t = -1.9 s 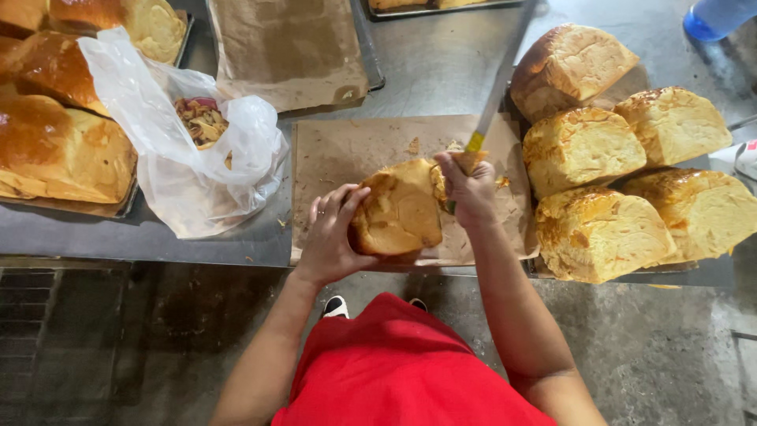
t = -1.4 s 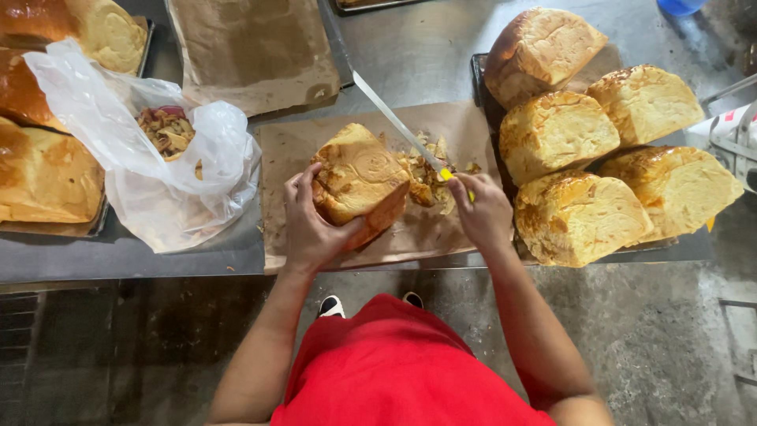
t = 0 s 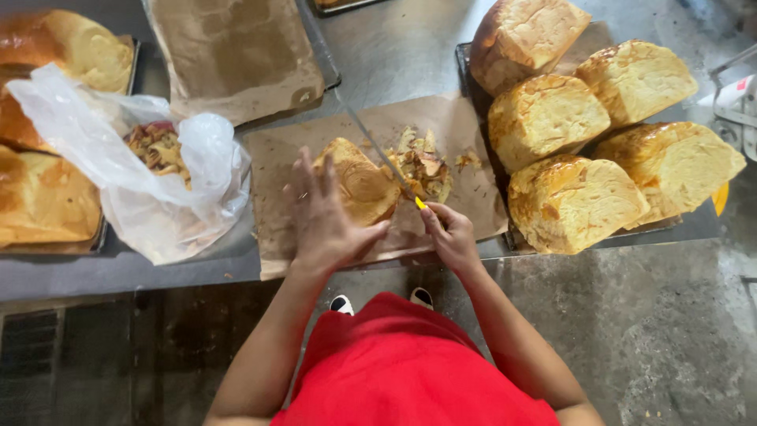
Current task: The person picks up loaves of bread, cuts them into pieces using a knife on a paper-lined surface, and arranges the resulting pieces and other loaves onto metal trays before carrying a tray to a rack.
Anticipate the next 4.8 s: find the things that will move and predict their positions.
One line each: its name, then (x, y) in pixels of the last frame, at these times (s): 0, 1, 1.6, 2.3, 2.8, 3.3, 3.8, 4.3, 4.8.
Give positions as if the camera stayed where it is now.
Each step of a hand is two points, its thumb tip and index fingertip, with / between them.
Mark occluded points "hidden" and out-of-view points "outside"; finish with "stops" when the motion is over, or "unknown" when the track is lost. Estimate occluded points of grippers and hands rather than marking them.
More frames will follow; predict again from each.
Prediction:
long bread knife with yellow-green handle: (388, 163) (283, 246) (348, 254) (309, 232) (309, 224) (324, 214) (360, 222) (422, 239) (355, 140)
bread loaf with browned sides: (358, 186) (315, 257) (316, 258) (321, 257) (322, 253) (323, 250) (323, 252) (313, 245) (310, 218)
left hand: (385, 228)/(324, 150) (308, 311)/(258, 242) (310, 307)/(254, 243) (321, 300)/(278, 241) (323, 302)/(278, 241) (322, 305)/(276, 241) (315, 306)/(274, 237) (309, 297)/(254, 233) (331, 294)/(277, 260)
right hand: (426, 212)/(423, 210) (343, 260)/(343, 242) (388, 265)/(386, 244) (373, 249)/(373, 228) (373, 242)/(370, 224) (383, 235)/(382, 217) (410, 245)/(411, 229) (439, 248)/(432, 251) (368, 204)/(357, 195)

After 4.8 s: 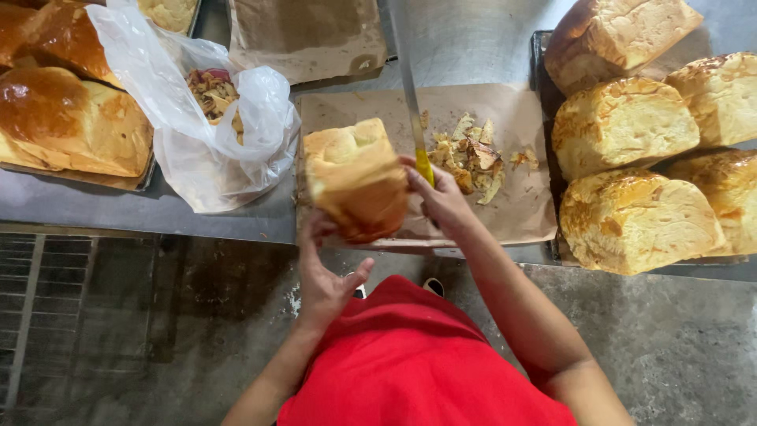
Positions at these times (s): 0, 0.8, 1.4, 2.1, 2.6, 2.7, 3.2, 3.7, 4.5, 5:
long bread knife with yellow-green handle: (413, 106) (424, 122) (440, 158) (404, 178) (413, 171) (387, 154) (410, 159) (435, 160) (477, 191) (477, 191)
bread loaf with browned sides: (355, 180) (361, 201) (376, 186) (377, 184) (377, 188) (375, 186) (374, 190) (377, 188) (391, 190) (386, 190)
left hand: (367, 259)/(318, 217) (340, 223)/(301, 200) (347, 177)/(340, 161) (352, 181)/(345, 163) (344, 182)/(342, 165) (343, 182)/(343, 166) (333, 182)/(337, 169) (333, 189)/(337, 170) (378, 157)/(373, 150) (368, 143)/(352, 96)
right hand: (414, 175)/(404, 165) (423, 188)/(409, 184) (438, 184)/(445, 167) (434, 210)/(447, 194) (443, 207)/(458, 191) (432, 194)/(445, 179) (453, 195)/(463, 179) (472, 192)/(478, 172) (404, 133)/(405, 121) (483, 156)/(490, 137)

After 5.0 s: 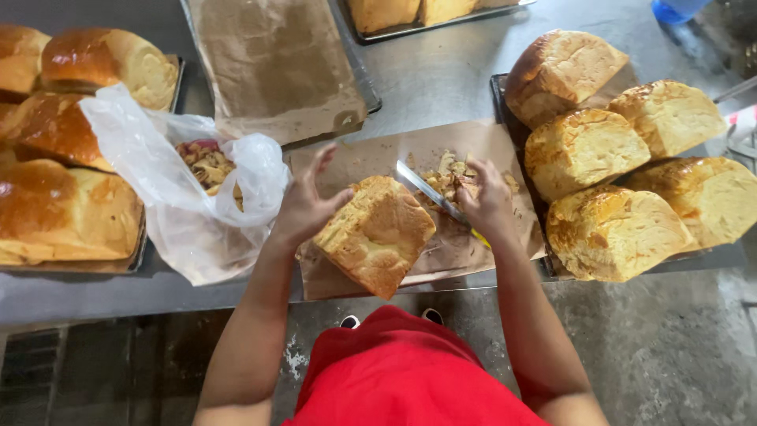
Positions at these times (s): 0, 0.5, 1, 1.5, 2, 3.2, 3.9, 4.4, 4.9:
bread loaf with browned sides: (375, 234) (400, 230) outside (657, 75) (622, 81) (622, 81) (622, 81) (607, 75) (600, 75)
golden bread loaf with pale sides: (666, 117) (666, 117) (666, 117) (666, 117) (666, 117) (666, 117) (682, 143) (635, 142) (635, 142)
left hand: (352, 193)/(331, 152) (371, 228)/(359, 192) (709, 63)/outside (658, 52)/(637, 46) (675, 142)/(668, 101) (646, 230)/(614, 213) (708, 160)/(642, 150) (676, 81)/(617, 80) (601, 46)/(568, 31)
right hand: (457, 188)/(461, 171) (457, 235)/(445, 224) outside (688, 97)/(701, 61) (735, 166)/(715, 153) (711, 163)/(686, 164) (688, 131)/(656, 127) (684, 43)/(646, 40) (674, 31)/(632, 35)

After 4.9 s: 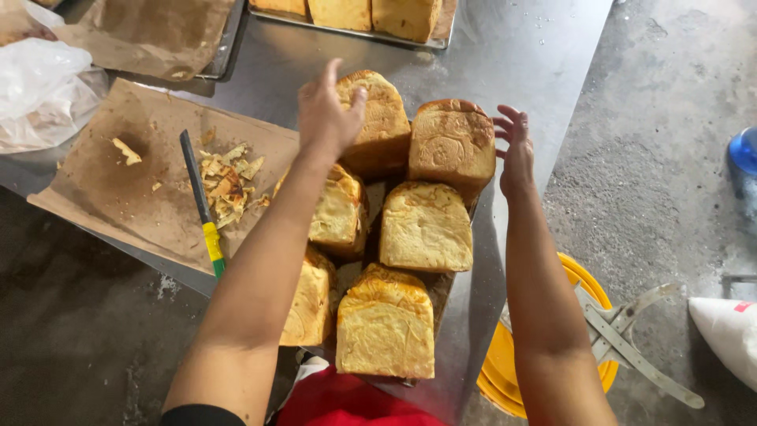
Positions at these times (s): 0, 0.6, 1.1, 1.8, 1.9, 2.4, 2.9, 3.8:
bread loaf with browned sides: (452, 146) (452, 146) (452, 146) (497, 207) (504, 229) (506, 248) (369, 217) (202, 244)
bread loaf with browned sides: (373, 118) (371, 125) (360, 113) (431, 132) (445, 146) (393, 137) (335, 128) (95, 207)
golden bread loaf with pale sides: (332, 209) (332, 209) (332, 209) (338, 205) (344, 214) (395, 274) (212, 254) outside
golden bread loaf with pale sides: (426, 227) (426, 227) (426, 227) (424, 277) (422, 291) (437, 352) (327, 316) (180, 359)
golden bread loaf with pale sides: (305, 298) (305, 298) (305, 298) (247, 282) (247, 282) (262, 336) (80, 412) outside
golden bread loaf with pale sides: (386, 324) (386, 324) (386, 324) (334, 351) (323, 355) (334, 396) (240, 411) outside
dark paper-lined metal baking tray: (374, 227) (378, 222) (370, 216) (384, 243) (387, 247) (394, 323) (285, 270) (132, 339)
left hand: (366, 95)/(342, 66) (381, 77)/(365, 75) (171, 299)/(155, 289) (280, 362)/(299, 340) (274, 359)/(296, 338) (278, 377)/(296, 362) outside/(182, 424) outside
right hand: (520, 119)/(497, 110) (479, 127)/(469, 127) (472, 144)/(477, 135) (535, 234)/(538, 232) (546, 274)/(546, 270) (454, 291)/(450, 282) (350, 264)/(338, 256) (278, 225)/(258, 216)

